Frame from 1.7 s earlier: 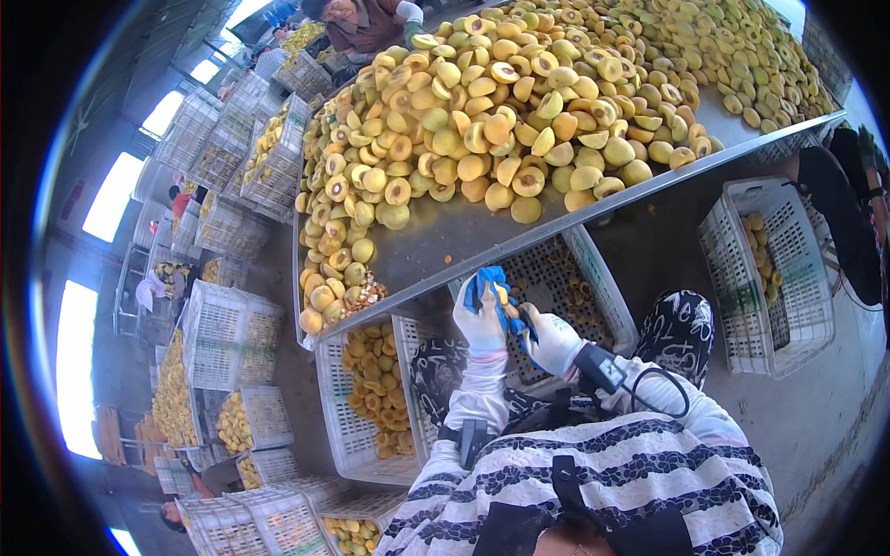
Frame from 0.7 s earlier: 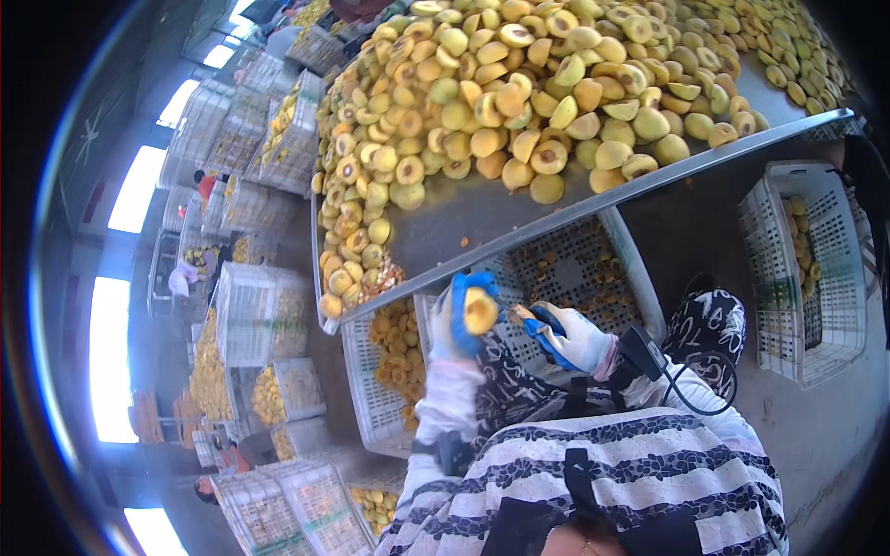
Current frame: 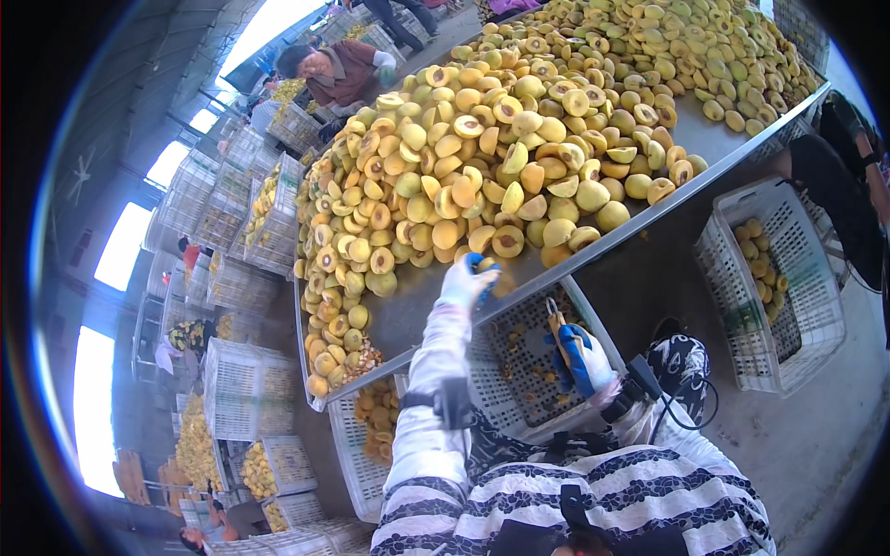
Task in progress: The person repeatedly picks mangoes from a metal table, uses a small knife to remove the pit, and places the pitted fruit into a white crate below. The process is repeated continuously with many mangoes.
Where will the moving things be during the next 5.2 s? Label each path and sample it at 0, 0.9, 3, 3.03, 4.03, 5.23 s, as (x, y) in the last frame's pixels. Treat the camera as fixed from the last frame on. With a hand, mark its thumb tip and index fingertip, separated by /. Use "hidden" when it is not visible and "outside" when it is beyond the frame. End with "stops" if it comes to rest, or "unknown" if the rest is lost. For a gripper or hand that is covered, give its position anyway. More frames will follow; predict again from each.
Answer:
small pitting knife with wooden handle: (556, 322) (498, 373) (509, 338) (517, 333) (509, 384) (504, 385)
yellow fruit half: (492, 274) (481, 364) hidden hidden hidden hidden
yellow-orange fruit half: (481, 239) (481, 239) (502, 378) (496, 374) (494, 374) (489, 373)
left hand: (494, 272)/(481, 258) (458, 344)/(484, 344) (485, 359)/(500, 348) (479, 358)/(495, 347) (474, 360)/(495, 361) (460, 360)/(479, 356)
right hand: (563, 329)/(552, 342) (506, 381)/(502, 388) (506, 365)/(503, 334) (511, 357)/(511, 330) (518, 399)/(516, 385) (514, 384)/(519, 380)

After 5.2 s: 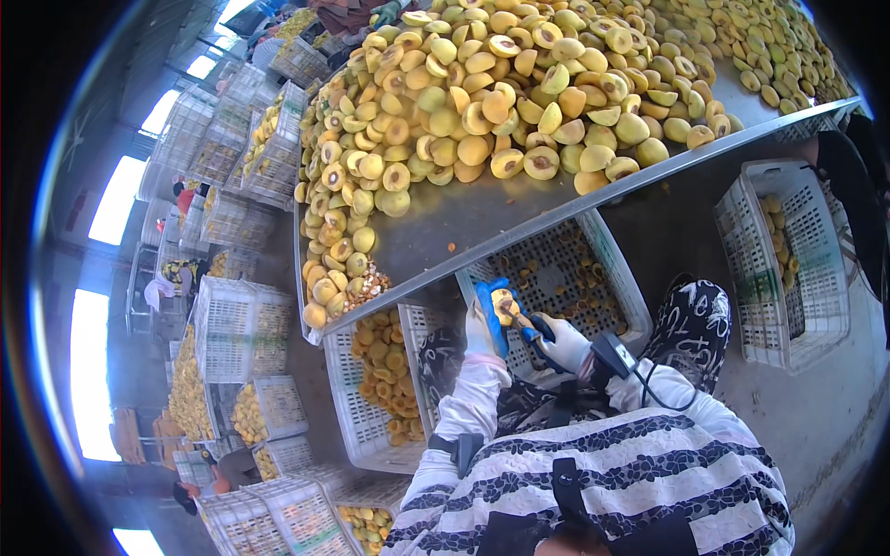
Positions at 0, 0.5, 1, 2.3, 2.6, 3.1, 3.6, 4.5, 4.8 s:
small pitting knife with wooden handle: (521, 320) (526, 306) (544, 290) (511, 299) (517, 305) (544, 292) (577, 285) (517, 280) (518, 292)
yellow-orange fruit half: (503, 306) (477, 326) hidden hidden hidden hidden hidden hidden hidden
yellow fruit half: (506, 163) (506, 163) (506, 163) (493, 283) (505, 288) (462, 300) hidden hidden hidden
left hand: (476, 288)/(495, 286) (454, 306)/(467, 306) (480, 190)/(466, 166) (462, 267)/(492, 256) (481, 262)/(505, 261) (431, 281)/(451, 277) (518, 175)/(496, 156) (449, 248)/(480, 242) (471, 261)/(488, 255)
right hand: (533, 319)/(537, 316) (528, 312)/(532, 310) (549, 291)/(542, 308) (524, 308)/(515, 296) (528, 317)/(518, 318) (560, 293)/(550, 311) (582, 273)/(562, 287) (524, 293)/(521, 300) (529, 312)/(526, 297)

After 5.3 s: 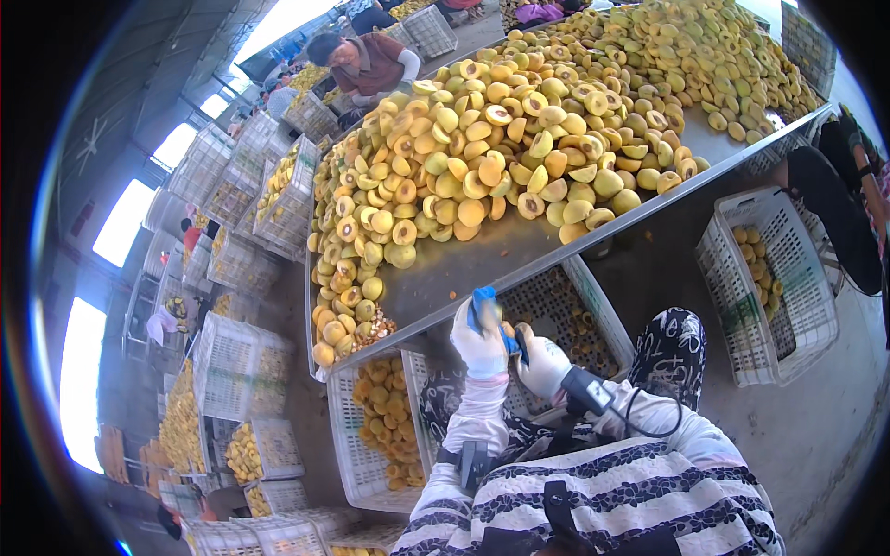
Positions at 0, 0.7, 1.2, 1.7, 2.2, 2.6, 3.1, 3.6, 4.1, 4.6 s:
small pitting knife with wooden handle: (509, 331) (514, 351) (527, 357) (547, 340) (510, 353) (555, 313) (544, 312) (510, 322) (510, 345) (530, 339)
greenish-yellow fruit half: (492, 314) (501, 333) (517, 332) (511, 344) (495, 348) hidden hidden hidden hidden hidden
golden fruit half: (471, 211) (471, 211) (471, 211) (471, 211) (471, 211) (471, 211) (457, 241) (487, 312) (499, 326) (451, 353)
left hand: (484, 298)/(490, 297) (484, 315)/(497, 311) (500, 305)/(519, 314) (485, 325)/(510, 326) (473, 329)/(490, 326) (398, 307)/(382, 293) (461, 228)/(461, 224) (464, 294)/(486, 285) (478, 307)/(496, 302) (424, 328)/(448, 329)
right hand: (517, 353)/(515, 333) (517, 357)/(509, 355) (539, 342)/(531, 374) (552, 331)/(541, 350) (526, 368)/(530, 355) (559, 328)/(567, 318) (545, 318)/(548, 319) (517, 330)/(512, 324) (523, 345)/(509, 356) (537, 336)/(525, 352)

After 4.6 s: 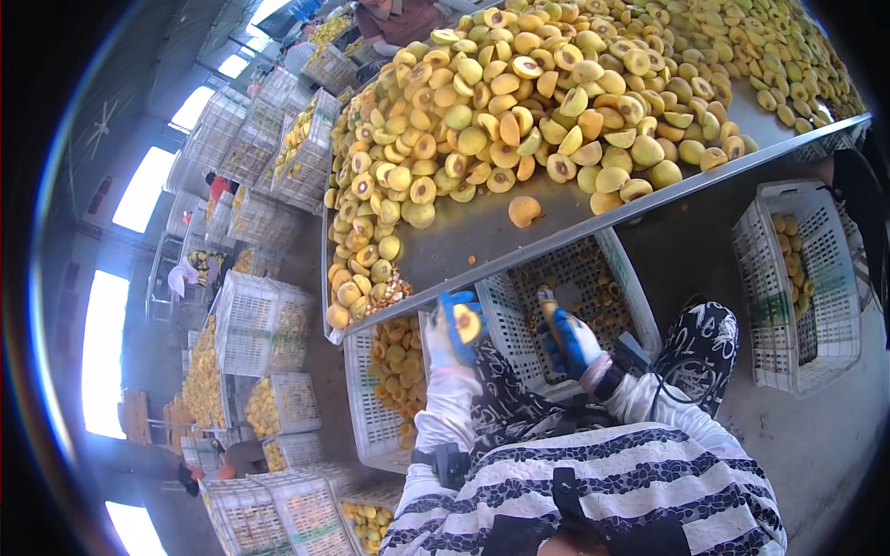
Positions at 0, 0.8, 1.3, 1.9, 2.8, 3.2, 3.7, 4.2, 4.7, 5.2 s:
small pitting knife with wooden handle: (551, 313) (556, 295) (554, 277) (533, 294) (554, 281) (554, 312) (544, 316) (532, 323) (546, 341) (552, 355)
orange fruit half: (524, 211) (524, 211) (497, 245) (511, 281) (532, 302) (521, 297) (529, 302) (527, 309) (540, 316) (544, 329)
left hand: (439, 296)/(464, 297) (450, 264)/(435, 244) (477, 219)/(503, 218) (496, 274)/(505, 261) (526, 293)/(534, 272) (498, 275)/(518, 270) (526, 295)/(519, 279) (504, 284)/(531, 289) (522, 290)/(543, 302) (528, 302)/(545, 313)
right hand: (559, 311)/(545, 326) (558, 303)/(562, 304) (563, 285)/(557, 300) (537, 304)/(534, 303) (551, 299)/(558, 269) (564, 318)/(559, 329) (546, 326)/(543, 332) (542, 332)/(532, 340) (552, 333)/(544, 357) (555, 337)/(546, 365)

